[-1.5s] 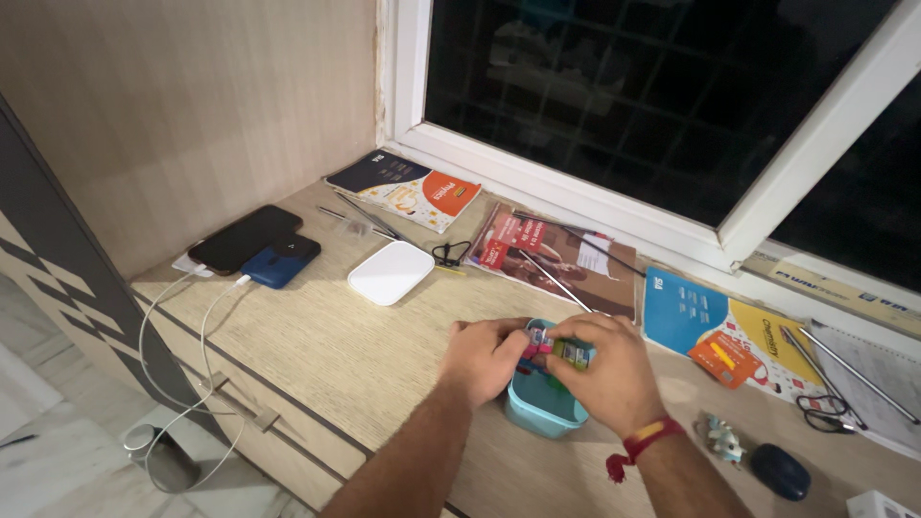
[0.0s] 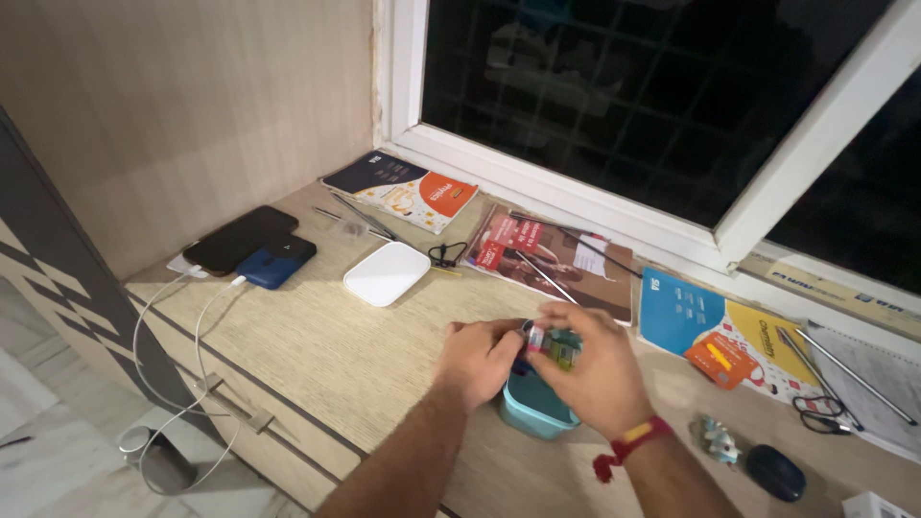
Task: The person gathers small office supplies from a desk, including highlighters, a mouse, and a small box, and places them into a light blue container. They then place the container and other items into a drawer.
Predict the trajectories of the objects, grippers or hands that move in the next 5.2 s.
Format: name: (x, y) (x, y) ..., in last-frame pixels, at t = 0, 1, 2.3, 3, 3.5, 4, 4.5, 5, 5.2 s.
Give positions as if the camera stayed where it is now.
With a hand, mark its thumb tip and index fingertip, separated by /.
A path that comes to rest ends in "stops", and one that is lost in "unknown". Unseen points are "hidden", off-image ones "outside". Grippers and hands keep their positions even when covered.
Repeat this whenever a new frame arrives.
small light blue container: (538, 399) (549, 385) (545, 398) (551, 399) (550, 399) (563, 394) (619, 422) (619, 423) (613, 430)
pink highlighter: hidden (612, 378) (557, 344) (560, 343) (558, 345) hidden hidden hidden hidden
small white and teal patterned bundle: (718, 440) (718, 440) (718, 440) (718, 440) (718, 440) (718, 440) (708, 448) (697, 376) (635, 420)
left hand: (515, 336)/(528, 334) (522, 333)/(530, 332) (528, 333)/(533, 330) (530, 335)/(532, 330) (532, 335)/(534, 329) (552, 362)/(550, 336) (606, 386)/(600, 357) (596, 382)/(597, 371) (595, 383)/(593, 362)
right hand: (533, 356)/(546, 310) (619, 399)/(627, 364) (541, 384)/(540, 299) (564, 387)/(550, 303) (566, 396)/(547, 329) (672, 454)/(681, 395) (717, 458)/(693, 422) (699, 373)/(702, 370) (627, 416)/(633, 411)

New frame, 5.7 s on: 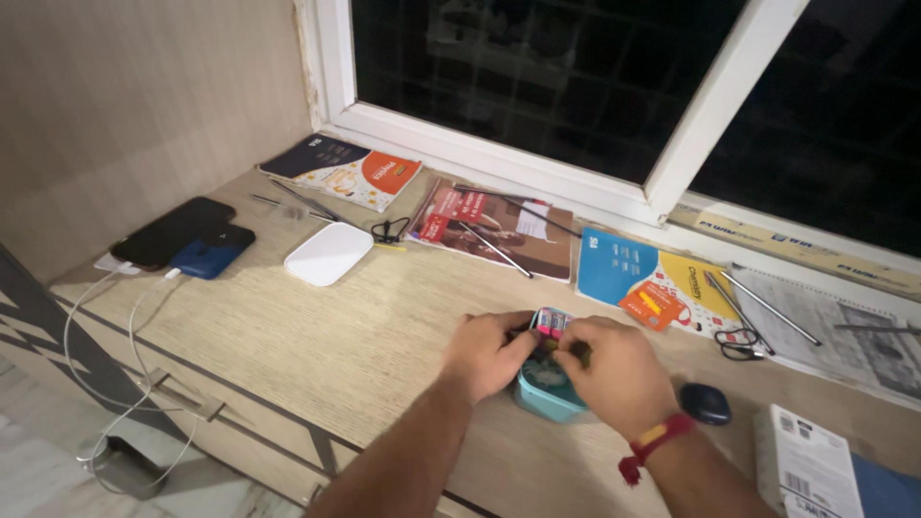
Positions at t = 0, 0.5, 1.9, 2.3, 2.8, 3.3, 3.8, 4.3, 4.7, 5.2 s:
small light blue container: (550, 383) (555, 372) (547, 385) (565, 376) (607, 384) (606, 387) (619, 385) (618, 383) (622, 383) (608, 391)
dark blue oval case: (704, 403) hidden (553, 363) (563, 381) (609, 382) (613, 388) (618, 394) stops
coiled black cord: (740, 342) (740, 342) (740, 342) (740, 342) (740, 342) (740, 342) (727, 349) (701, 361) (679, 372) (621, 361)
left hand: (534, 336)/(535, 321) (534, 336)/(534, 321) (536, 338)/(537, 320) (549, 335)/(554, 322) (596, 340)/(596, 325) (596, 342)/(594, 324) (603, 341)/(601, 336) (602, 347)/(596, 330) (604, 349)/(594, 320) (598, 349)/(598, 315)
right hand: (558, 357)/(565, 347) (628, 349)/(627, 335) (535, 374)/(567, 354) (576, 376)/(588, 363) (616, 380)/(624, 366) (608, 380)/(614, 363) (711, 363)/(714, 324) (698, 376)/(699, 351) (693, 395)/(679, 369) (626, 370)/(620, 354)

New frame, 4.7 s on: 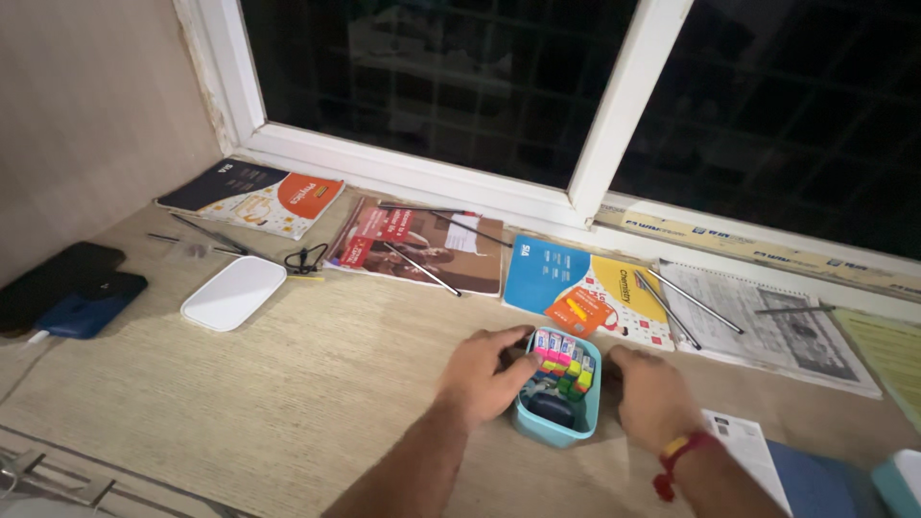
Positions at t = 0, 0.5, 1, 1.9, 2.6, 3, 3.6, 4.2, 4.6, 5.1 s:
small light blue container: (558, 391) (546, 402) (552, 391) (346, 339) stops
coiled black cord: (612, 374) (544, 375) (559, 371) hidden hidden hidden hidden hidden hidden hidden
coiled black cord: (305, 260) (305, 260) (305, 260) (305, 260) (320, 258) (307, 239) (296, 300) hidden hidden hidden
small clear plastic bag: (193, 249) (193, 249) (193, 249) (193, 249) (193, 249) (193, 249) (193, 249) (193, 249) (200, 234) (287, 278)
left hand: (533, 361)/(524, 331) (527, 363)/(527, 326) (527, 366)/(527, 327) (294, 334)/(287, 286) (276, 323)/(269, 284) (268, 314)/(271, 281) (264, 306)/(254, 275) (219, 269)/(202, 257) (220, 274)/(198, 258) (237, 283)/(231, 260)
right hand: (628, 395)/(614, 370) (554, 382)/(548, 365) (549, 375)/(567, 345) (347, 310)/(340, 293) (343, 262)/(335, 257) (337, 250)/(331, 244) (301, 288)/(298, 280) (241, 264)/(227, 250) (226, 257)/(223, 249) (312, 280)/(320, 287)

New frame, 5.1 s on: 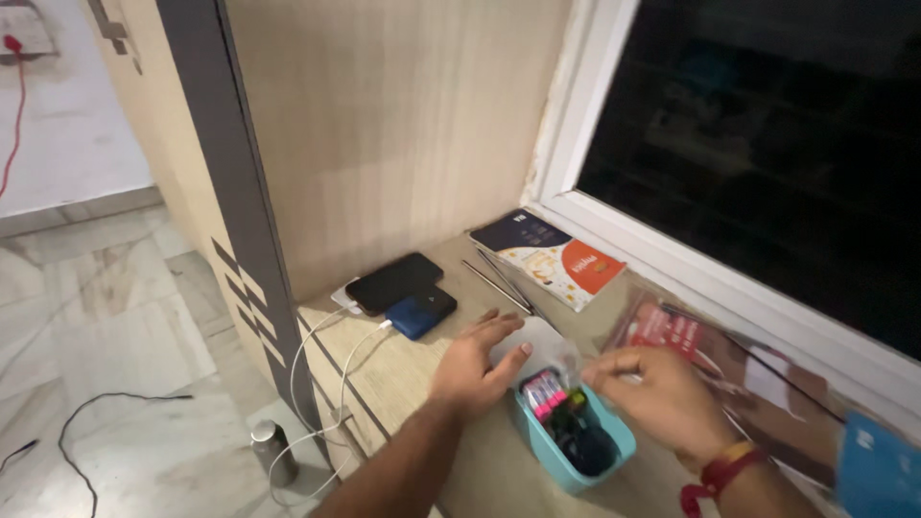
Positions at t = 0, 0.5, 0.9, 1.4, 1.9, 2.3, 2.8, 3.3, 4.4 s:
small light blue container: (573, 433) (588, 434) (622, 441) (617, 444) (616, 449) (608, 458) (617, 461) (613, 459) (677, 511)
white container lid: (538, 345) (538, 345) (529, 347) (532, 348) (645, 400) (642, 449) (650, 451) (644, 452) (717, 515)
small clear plastic bag: (571, 367) (591, 419) (643, 439) (643, 439) hidden hidden hidden hidden hidden
left hand: (524, 351)/(519, 324) (565, 404)/(561, 368) (552, 380)/(533, 325) (528, 373)/(522, 340) (602, 353)/(628, 345) (625, 397)/(628, 394) (633, 417)/(627, 396) (625, 405)/(629, 392) (654, 446)/(663, 417)
right hand: (589, 376)/(588, 383) (580, 481)/(595, 418) (638, 506)/(689, 433) (629, 504)/(687, 430) (628, 502)/(715, 420) (640, 492)/(671, 429) (655, 484)/(662, 441) (648, 488)/(658, 446) outside

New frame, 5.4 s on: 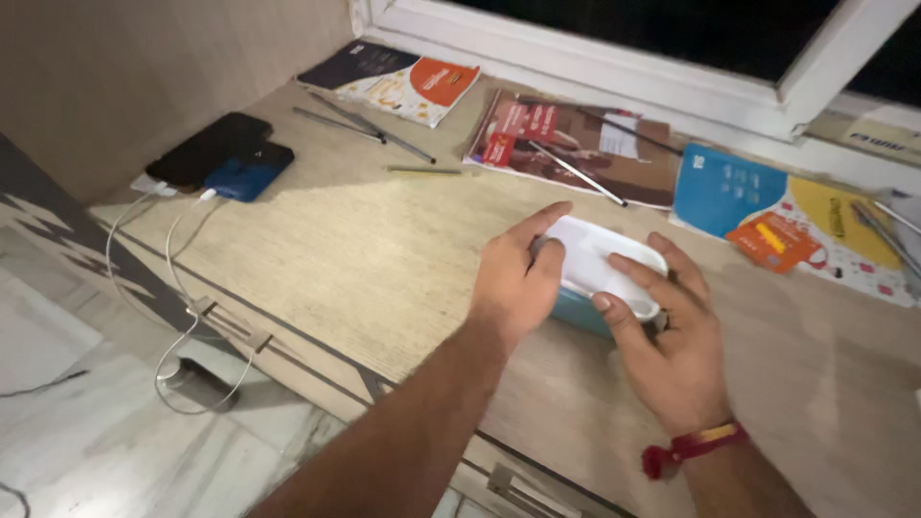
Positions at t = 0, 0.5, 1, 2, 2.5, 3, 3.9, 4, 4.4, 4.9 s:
small light blue container: (593, 291) (609, 331) (623, 393) outside outside outside outside outside (499, 504) (473, 481)
white container lid: (604, 266) (616, 297) (627, 368) outside outside outside outside outside (502, 478) (474, 455)
wooden drawer with metal handle: (525, 482) (525, 482) (525, 482) outside outside outside outside stops
left hand: (552, 243)/(565, 206) (568, 278)/(572, 238) (610, 431)/(609, 336) outside/(550, 490) outside outside/(527, 489) outside outside/(532, 497) (456, 479)/(467, 432) (429, 452)/(428, 431)
right hand: (599, 301)/(614, 259) (620, 336)/(630, 298) (627, 428)/(646, 367) outside/(548, 501) outside outside outside outside/(573, 515) (535, 505)/(535, 495) (487, 483)/(495, 515)

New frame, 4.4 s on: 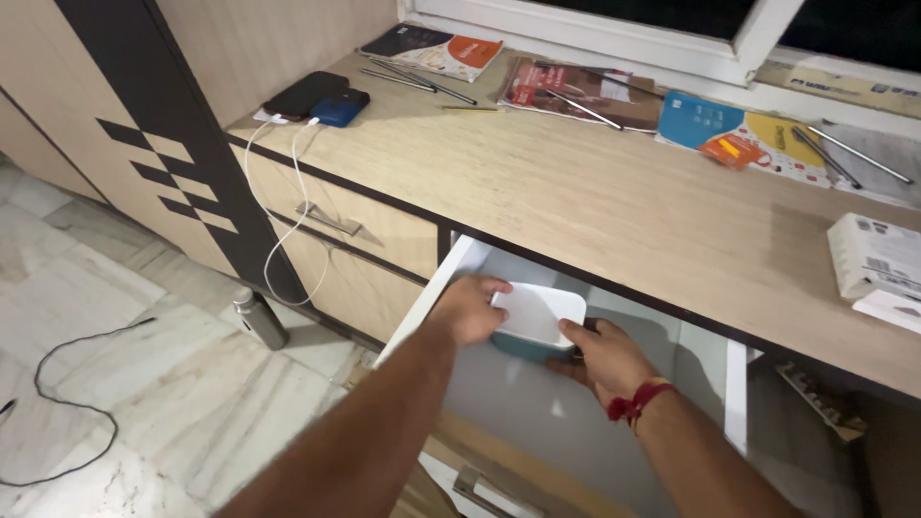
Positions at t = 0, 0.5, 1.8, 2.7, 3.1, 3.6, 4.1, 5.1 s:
small light blue container: (535, 329) (514, 320) (492, 301) stops
white container lid: (537, 314) (514, 303) (499, 288) stops
small white cardboard box: (881, 266) (881, 266) (881, 266) (839, 261) (725, 255) (651, 275) (613, 331) (629, 333)
left hand: (502, 316)/(508, 291) (479, 304)/(477, 295) (585, 273)/(581, 268) (754, 314)/(745, 271) (721, 303)/(697, 193) (637, 315)/(630, 249) (580, 362)/(575, 317) (616, 346)/(627, 333)
right hand: (564, 318)/(562, 328) (527, 312)/(532, 349) (601, 317)/(608, 305) (822, 298)/(849, 287) (751, 306)/(761, 291) (664, 324)/(717, 299) (636, 377)/(650, 329) (644, 343)/(648, 331)

